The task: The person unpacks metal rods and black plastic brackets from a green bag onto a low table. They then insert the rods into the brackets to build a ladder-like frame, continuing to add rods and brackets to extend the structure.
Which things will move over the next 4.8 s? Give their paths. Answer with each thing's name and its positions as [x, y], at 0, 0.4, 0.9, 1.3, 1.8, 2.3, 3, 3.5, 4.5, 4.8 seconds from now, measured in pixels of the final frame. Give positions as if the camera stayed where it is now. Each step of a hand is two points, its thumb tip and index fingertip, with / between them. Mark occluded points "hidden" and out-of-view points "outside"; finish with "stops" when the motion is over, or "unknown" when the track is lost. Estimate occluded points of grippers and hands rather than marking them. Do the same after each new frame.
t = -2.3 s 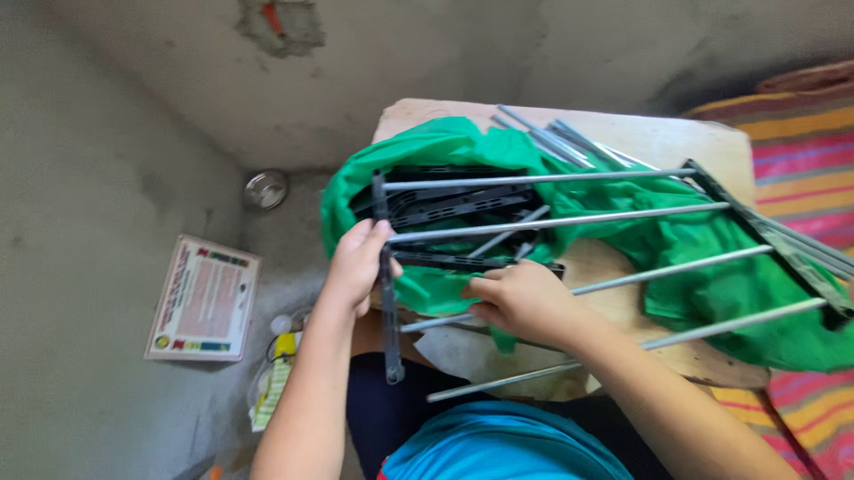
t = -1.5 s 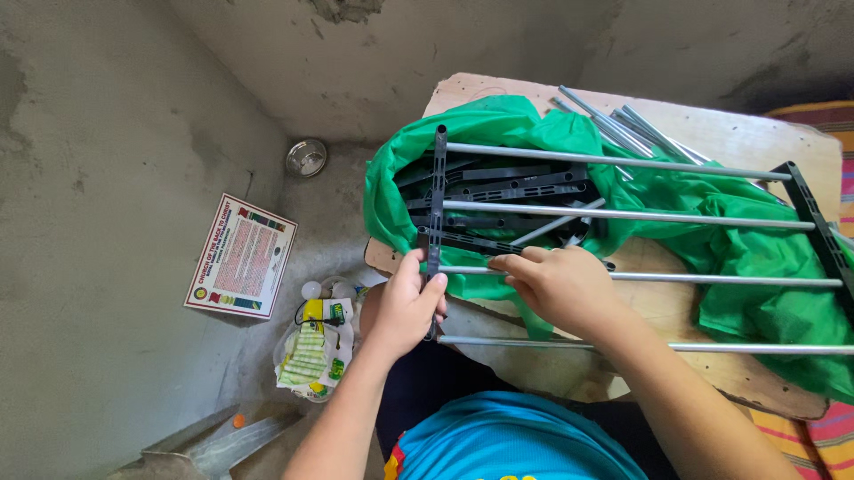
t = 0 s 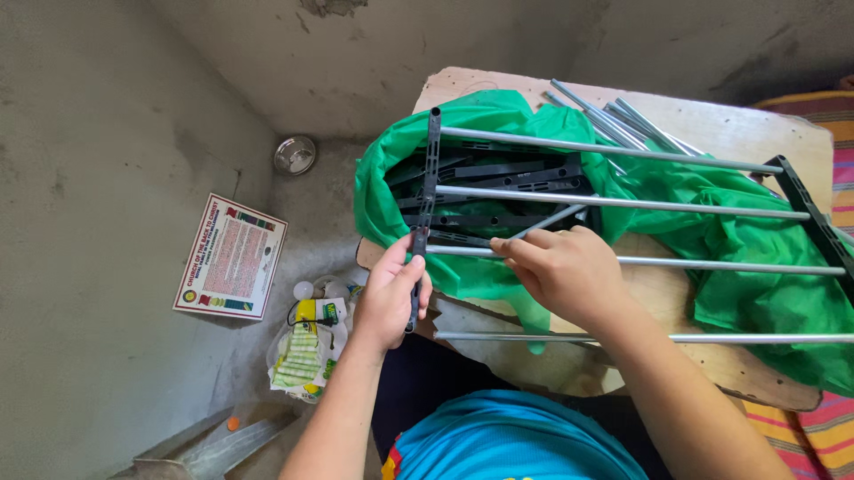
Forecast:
ladder-like frame of metal rods and black brackets: [621, 236] [617, 235] [616, 239] [612, 241] [618, 237] [629, 239] [649, 231] [627, 234] [619, 239] [618, 231]
left hand: [420, 257]/[430, 233] [416, 258]/[429, 232] [444, 301]/[429, 239] [437, 301]/[426, 240] [406, 230]/[424, 248] [406, 246]/[434, 260] [410, 256]/[436, 260] [425, 270]/[438, 276] [417, 255]/[433, 278] [396, 239]/[422, 260]
right hand: [510, 265]/[497, 252] [507, 265]/[492, 249] [496, 272]/[496, 262] [486, 277]/[485, 266] [488, 272]/[481, 256] [482, 279]/[501, 276] [497, 284]/[507, 277] [502, 279]/[495, 264] [470, 278]/[489, 274] [465, 267]/[489, 264]

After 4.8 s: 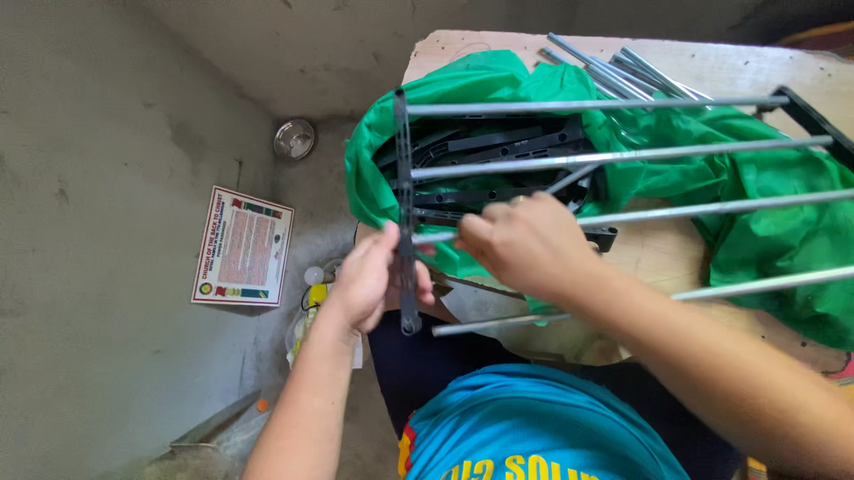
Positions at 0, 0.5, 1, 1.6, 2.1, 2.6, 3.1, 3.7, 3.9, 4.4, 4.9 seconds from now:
ladder-like frame of metal rods and black brackets: [617, 195] [667, 157] [604, 54] [716, 171] [717, 212] [696, 215] [658, 233] [690, 216] [704, 228] [708, 237] [715, 255]
left hand: [388, 223]/[416, 242] [423, 188]/[427, 167] [411, 97]/[419, 89] [406, 149]/[437, 140] [414, 187]/[454, 183] [399, 232]/[443, 204] [384, 264]/[416, 228] [432, 224]/[454, 210] [440, 194]/[467, 202] [443, 184]/[473, 192] [456, 186]/[487, 188]
right hand: [458, 245]/[482, 241] [480, 191]/[503, 189] [716, 22]/outside [513, 161]/[547, 158] [545, 214]/[566, 186] [542, 237]/[540, 220] [512, 260]/[548, 248] [491, 241]/[514, 230] [507, 220]/[530, 216] [564, 144]/[569, 60] [566, 151]/[572, 136]

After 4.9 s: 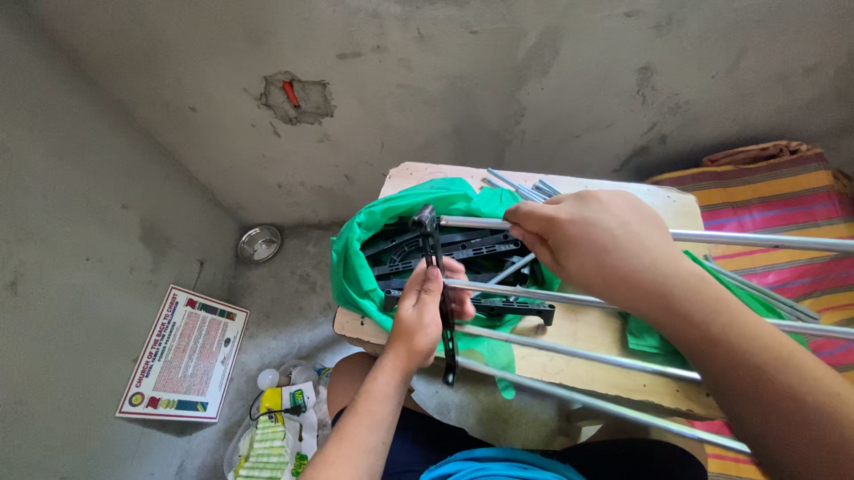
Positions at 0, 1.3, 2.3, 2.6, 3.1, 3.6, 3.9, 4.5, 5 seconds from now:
ladder-like frame of metal rods and black brackets: [627, 313] [614, 314] [609, 329] [608, 327] [614, 319] [612, 317] [611, 318] [612, 319] [613, 329]
left hand: [431, 266]/[456, 268] [413, 265]/[451, 247] [419, 260]/[450, 256] [415, 268]/[450, 259] [419, 282]/[456, 278] [425, 283]/[458, 277] [424, 283]/[459, 280] [434, 284]/[460, 290] [441, 291]/[458, 291]
right hand: [516, 238]/[519, 228] [511, 266]/[511, 249] [511, 281]/[502, 256] [521, 298]/[507, 273] [523, 285]/[509, 263] [525, 282]/[518, 262] [523, 282]/[516, 262] [524, 288]/[515, 267] [521, 296]/[508, 280]

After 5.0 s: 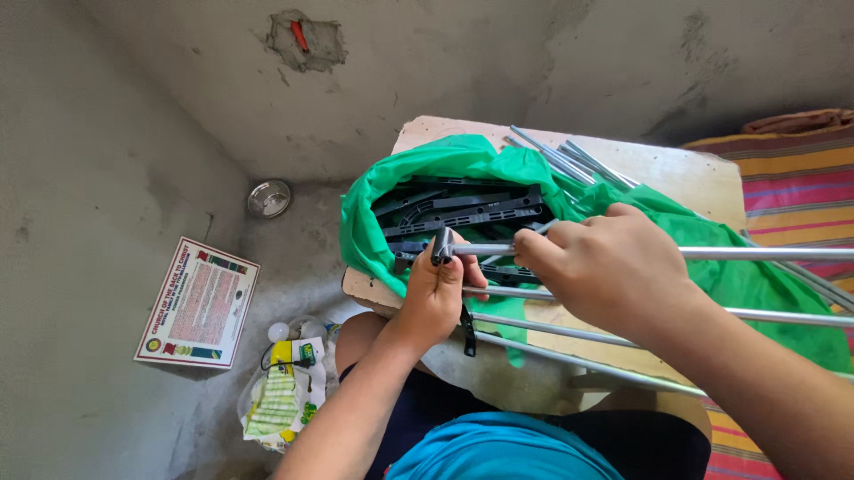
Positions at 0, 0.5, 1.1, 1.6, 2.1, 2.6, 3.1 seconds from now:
ladder-like frame of metal rods and black brackets: [640, 311] [682, 227] [631, 229] [627, 251] [630, 253] [646, 281] [658, 283]
left hand: [456, 260]/[473, 261] [396, 255]/[457, 166] [474, 271]/[471, 223] [458, 272]/[461, 265] [440, 256]/[456, 264] [436, 272]/[452, 274] [415, 186]/[440, 199]
right hand: [544, 270]/[530, 253] [562, 238]/[573, 213] [529, 308]/[525, 296] [543, 285]/[546, 262] [510, 284]/[522, 282] outside/[853, 208] outside

